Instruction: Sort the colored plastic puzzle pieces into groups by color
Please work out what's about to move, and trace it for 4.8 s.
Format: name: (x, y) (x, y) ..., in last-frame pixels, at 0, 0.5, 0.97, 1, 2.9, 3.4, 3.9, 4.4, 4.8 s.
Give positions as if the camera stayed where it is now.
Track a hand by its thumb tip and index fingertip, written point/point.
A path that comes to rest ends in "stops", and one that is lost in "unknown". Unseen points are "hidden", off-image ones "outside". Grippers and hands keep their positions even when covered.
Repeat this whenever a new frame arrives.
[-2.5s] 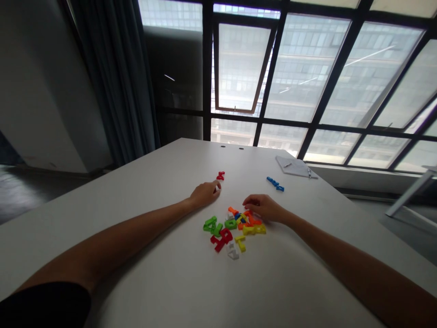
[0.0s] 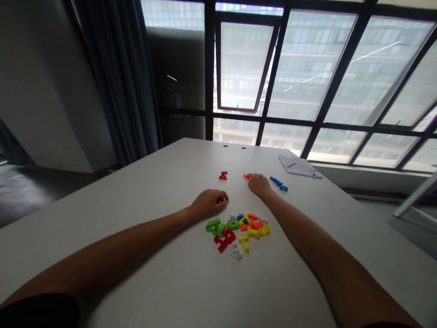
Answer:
orange plastic piece: (252, 217) (252, 217) (251, 216) (251, 216) hidden (248, 179) stops
orange plastic piece: (257, 224) (257, 224) (257, 224) (257, 224) (257, 224) (257, 224) (254, 227) (252, 207) (248, 205)
left hand: (226, 202)/(227, 203) (226, 204)/(228, 205) (223, 201)/(230, 198) (223, 200)/(230, 197) (222, 199)/(230, 198) (227, 200)/(231, 201) (228, 203)/(232, 203) (234, 202)/(241, 197) (245, 210)/(243, 203)
right hand: (250, 180)/(248, 176) (256, 199)/(251, 198) (250, 216)/(248, 216) (250, 215)/(248, 215) unknown

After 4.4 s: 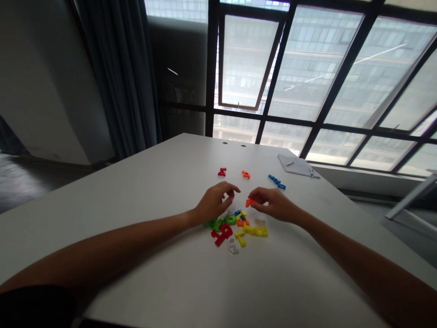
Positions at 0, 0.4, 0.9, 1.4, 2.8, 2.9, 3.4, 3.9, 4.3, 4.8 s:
orange plastic piece: (251, 202) (247, 200) (251, 190) (251, 190) (245, 178) stops
yellow plastic piece: (242, 216) (242, 216) (242, 216) (242, 216) (242, 216) (242, 216) (246, 206) (243, 211) (240, 196) (245, 191)
left hand: (232, 197)/(240, 193) (243, 206)/(242, 199) (232, 196)/(236, 191) (217, 195)/(221, 195) (230, 212)/(240, 216) (230, 213)/(240, 217) (238, 202)/(242, 199) (243, 210)/(247, 207) (240, 200)/(241, 190) (226, 192)/(233, 183)
right hand: (251, 205)/(249, 202) (247, 205)/(248, 200) (253, 193)/(255, 192) (254, 191)/(251, 191) (245, 215)/(243, 215) (246, 214)/(244, 214) (247, 205)/(245, 203) (246, 206)/(244, 207) (245, 206)/(245, 196) (252, 197)/(250, 194)

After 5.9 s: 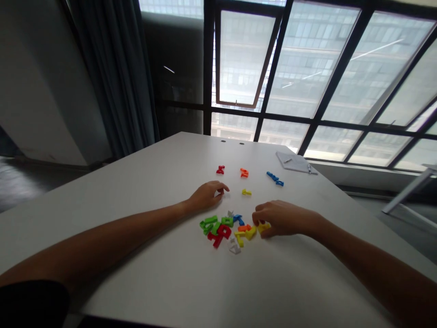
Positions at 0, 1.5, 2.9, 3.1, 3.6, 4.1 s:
yellow plastic piece: (264, 227) (240, 197) (248, 191) stops
white plastic piece: hidden hidden (258, 215) (254, 212) (242, 209) (242, 208)
left hand: (220, 195)/(228, 192) (232, 204)/(234, 193) (224, 197)/(228, 195) (226, 199)/(230, 198) (238, 213)/(239, 206) (237, 212)/(238, 207)
right hand: (264, 238)/(258, 232) (245, 201)/(245, 194) (263, 215)/(255, 213) (258, 215)/(252, 211) (247, 215)/(246, 210) (250, 214)/(248, 207)

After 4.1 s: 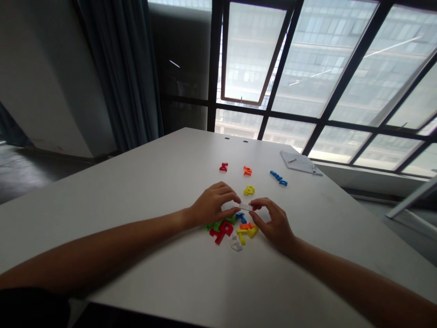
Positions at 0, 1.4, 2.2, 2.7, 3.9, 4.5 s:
white plastic piece: (245, 207) (250, 195) (287, 194) stops
white plastic piece: (232, 211) (232, 211) (232, 211) (234, 210) (246, 208) (246, 206)
left hand: (240, 210)/(240, 205) (233, 197)/(237, 195) (227, 198)/(229, 198) (236, 212)/(238, 209) (241, 212)/(241, 205) (242, 211)/(242, 204)
right hand: (253, 212)/(251, 205) (259, 196)/(257, 195) (290, 195)/(287, 189) (255, 214)/(251, 213) (250, 217)/(252, 201) (251, 214)/(252, 202)

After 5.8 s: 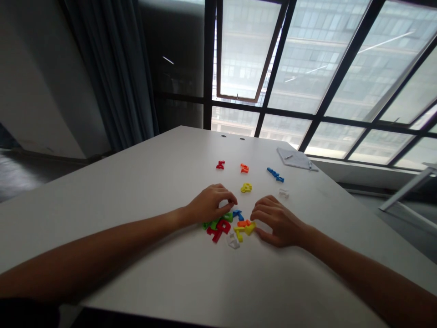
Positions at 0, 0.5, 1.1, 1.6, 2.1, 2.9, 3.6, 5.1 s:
yellow plastic piece: (250, 228) (247, 213) (245, 208) (245, 208) (245, 208) (254, 197) (248, 194) (248, 194)
orange plastic piece: (243, 223) (243, 223) (243, 223) (243, 223) (243, 223) (243, 223) (243, 223) (244, 208)
left hand: (233, 205)/(237, 206) (240, 218)/(247, 206) (240, 214)/(241, 204) (240, 215)/(241, 205) (241, 215)/(242, 205) (233, 201)/(236, 199) (232, 205)/(235, 204) (239, 212)/(240, 207)
right hand: (255, 229)/(252, 224) (252, 217)/(251, 213) (250, 216)/(250, 206) (250, 216)/(250, 206) (251, 215)/(250, 205) (258, 200)/(258, 198) (254, 209)/(249, 205) (252, 215)/(251, 208)

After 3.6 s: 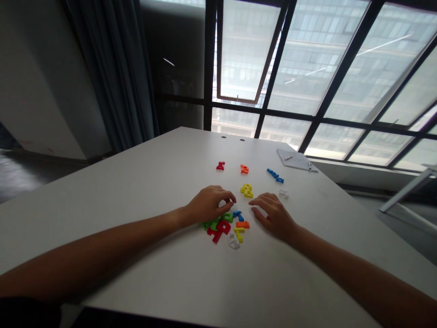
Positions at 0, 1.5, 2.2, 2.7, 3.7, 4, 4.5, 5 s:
orange plastic piece: (242, 224) (244, 209) (243, 207) (256, 177) (247, 171) stops
green plastic piece: (227, 217) (227, 217) (227, 217) (227, 217) (227, 217) (228, 218) (233, 202) (236, 201)
left hand: (232, 205)/(235, 204) (239, 212)/(240, 207) (238, 212)/(238, 206) (225, 192)/(227, 191) (221, 196)/(223, 197) (222, 197)/(224, 198) (227, 203)/(232, 197) (232, 207)/(232, 199)
right hand: (254, 209)/(249, 206) (251, 215)/(251, 208) (252, 212)/(251, 208) (259, 179)/(258, 175) (232, 205)/(228, 204) (233, 224)/(229, 219) (238, 208)/(237, 199) (240, 208)/(243, 194)

